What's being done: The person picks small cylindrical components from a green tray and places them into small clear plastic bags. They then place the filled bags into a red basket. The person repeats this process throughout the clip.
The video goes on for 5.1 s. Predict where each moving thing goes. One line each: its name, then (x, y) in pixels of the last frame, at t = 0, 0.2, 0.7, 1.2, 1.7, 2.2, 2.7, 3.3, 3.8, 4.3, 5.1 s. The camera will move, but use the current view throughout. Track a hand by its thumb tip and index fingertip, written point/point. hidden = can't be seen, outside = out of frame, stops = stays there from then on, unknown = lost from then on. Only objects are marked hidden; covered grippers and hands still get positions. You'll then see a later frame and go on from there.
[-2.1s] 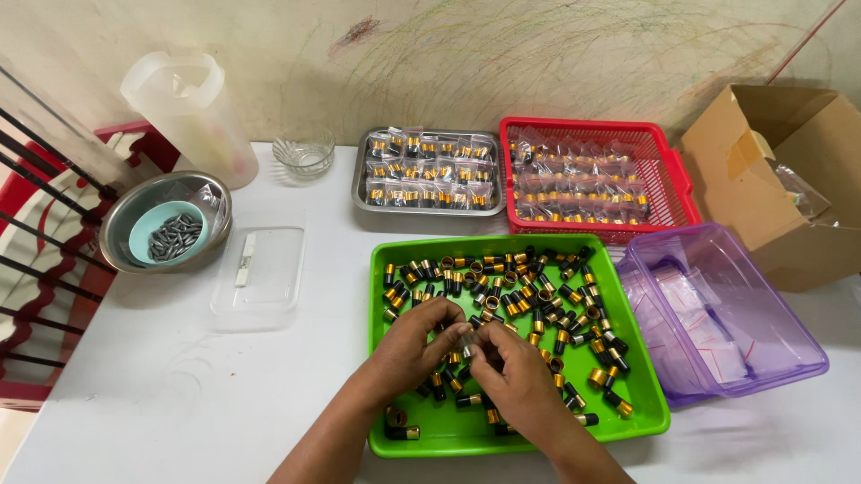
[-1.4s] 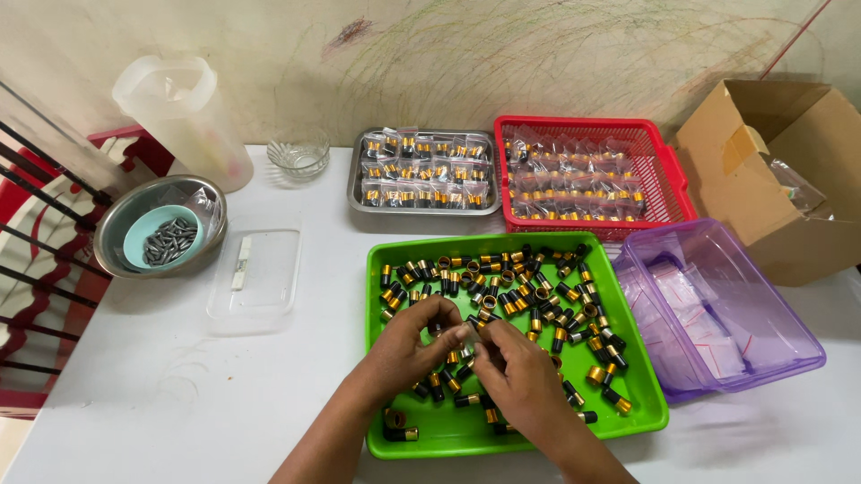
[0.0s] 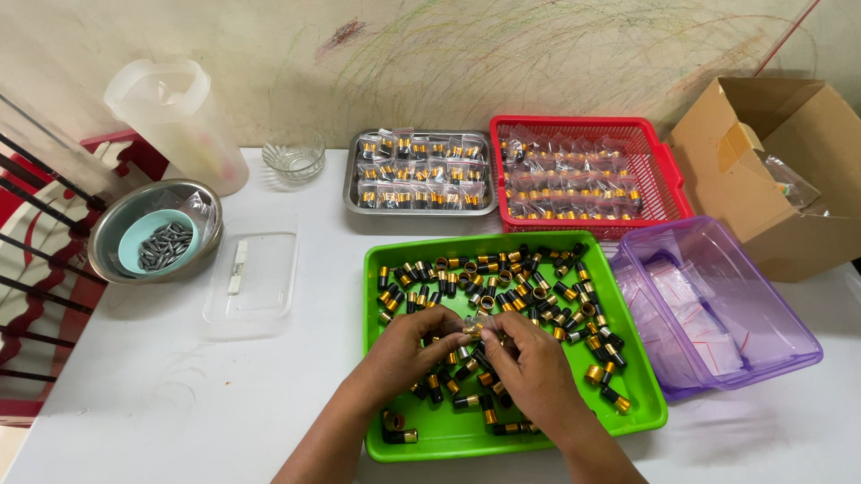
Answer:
small clear plastic bag with black-and-gold components: (474, 327) (475, 326) (475, 323) (476, 326) (474, 320) (471, 329) (470, 332) (475, 325) (474, 331) (471, 329) (515, 302)
left hand: (469, 339)/(464, 337) (466, 336)/(462, 336) (466, 337)/(460, 340) (467, 337)/(460, 338) (466, 333)/(460, 336) (470, 341)/(466, 338) (472, 345)/(471, 341) (469, 339)/(464, 340) (471, 344)/(469, 341) (472, 344)/(464, 345) (467, 333)/(461, 318)
right hand: (484, 334)/(479, 337) (483, 335)/(478, 333) (486, 332)/(486, 344) (483, 332)/(477, 324) (485, 331)/(481, 334) (483, 334)/(477, 326) (485, 333)/(476, 348) (486, 332)/(480, 343) (484, 331)/(475, 337) (484, 333)/(481, 346) (530, 307)/(520, 301)

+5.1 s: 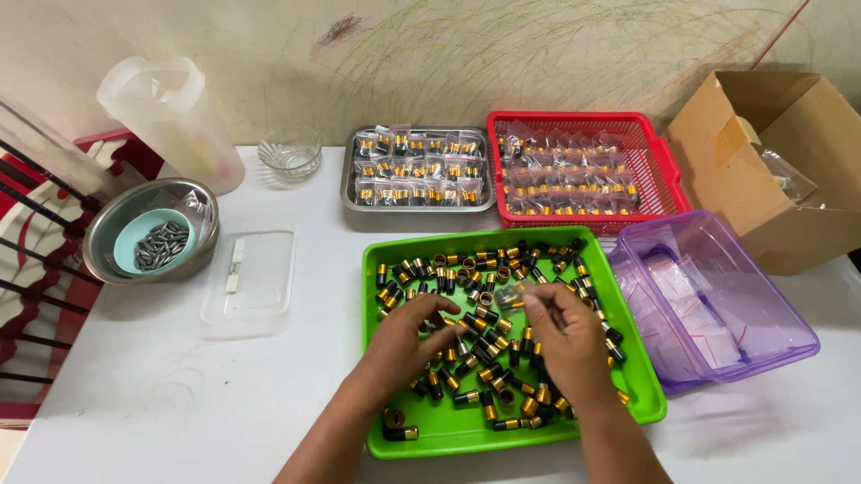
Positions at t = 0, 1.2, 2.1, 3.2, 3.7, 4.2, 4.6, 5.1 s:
small clear plastic bag with black-and-gold components: (513, 298) (438, 130) hidden (428, 142) stops
left hand: (464, 330)/(458, 315) (461, 332)/(458, 332) (462, 334)/(457, 333) (461, 325)/(454, 326) (457, 329)/(454, 327) stops
right hand: (527, 303)/(518, 297) (449, 124)/(451, 134) (431, 131)/(437, 135) (441, 262)/(450, 254) (491, 325)/(491, 318) (484, 335)/(484, 329) stops

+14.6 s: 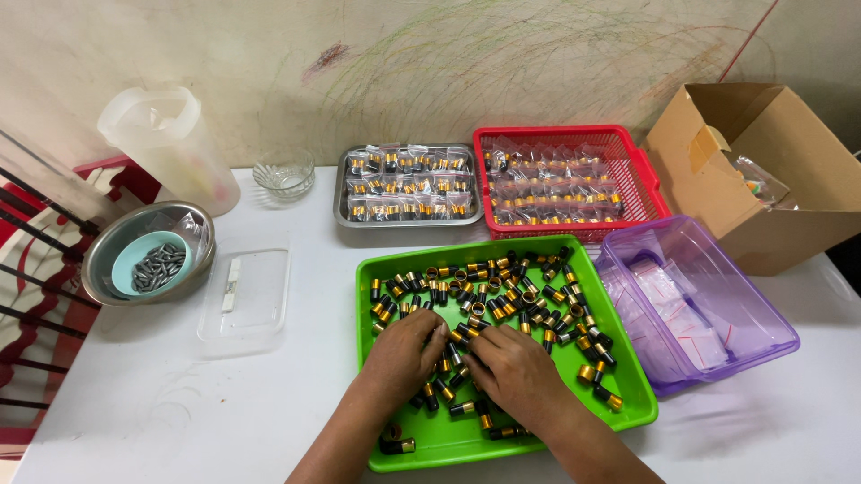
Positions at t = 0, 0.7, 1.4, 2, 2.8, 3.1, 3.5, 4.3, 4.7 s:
left hand: (446, 329)/(441, 340) (448, 332)/(442, 342) (438, 325)/(435, 320) (429, 311)/(428, 310) (424, 309)/(425, 309) (420, 303)/(423, 302) (425, 307)/(427, 308) stops
right hand: (465, 357)/(477, 358) (465, 359)/(476, 359) (478, 346)/(483, 342) (522, 305)/(523, 303) (528, 305)/(528, 302) (540, 298)/(540, 297) (560, 281)/(559, 282) (660, 299)/(657, 301) (666, 268)/(657, 258)

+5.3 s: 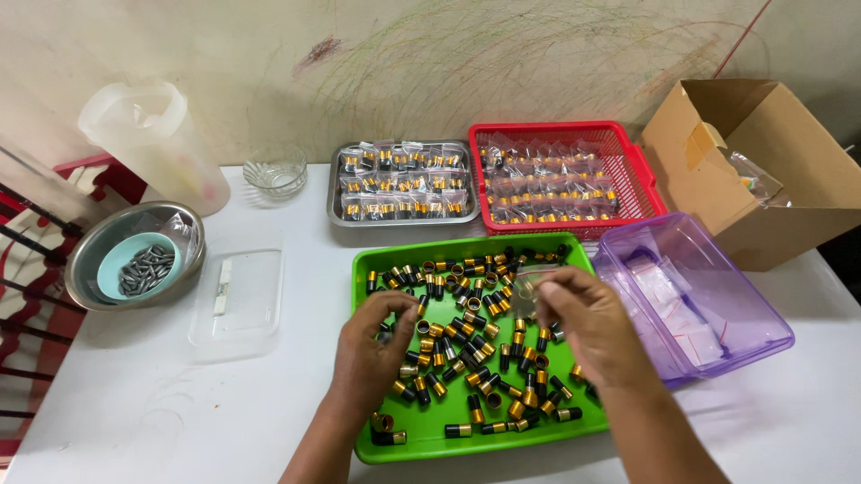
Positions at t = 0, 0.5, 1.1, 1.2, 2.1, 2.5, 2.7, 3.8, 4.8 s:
small clear plastic zip bag: (531, 289) (465, 340) (461, 341) (461, 338) (462, 338) (464, 343) (467, 343) (460, 327) (468, 337)
left hand: (414, 314)/(416, 311) (456, 344)/(451, 352) (452, 338)/(443, 341) (453, 340)/(446, 341) (454, 340)/(450, 343) (457, 343)/(457, 348) (456, 341)/(457, 348) (449, 335)/(450, 324) (464, 359)/(468, 330)
right hand: (546, 293)/(540, 293) (469, 333)/(463, 323) (474, 328)/(463, 323) (473, 327)/(465, 325) (473, 328)/(466, 334) (476, 327)/(496, 359) (486, 322)/(493, 362) (478, 330)/(474, 331) (456, 347)/(436, 362)

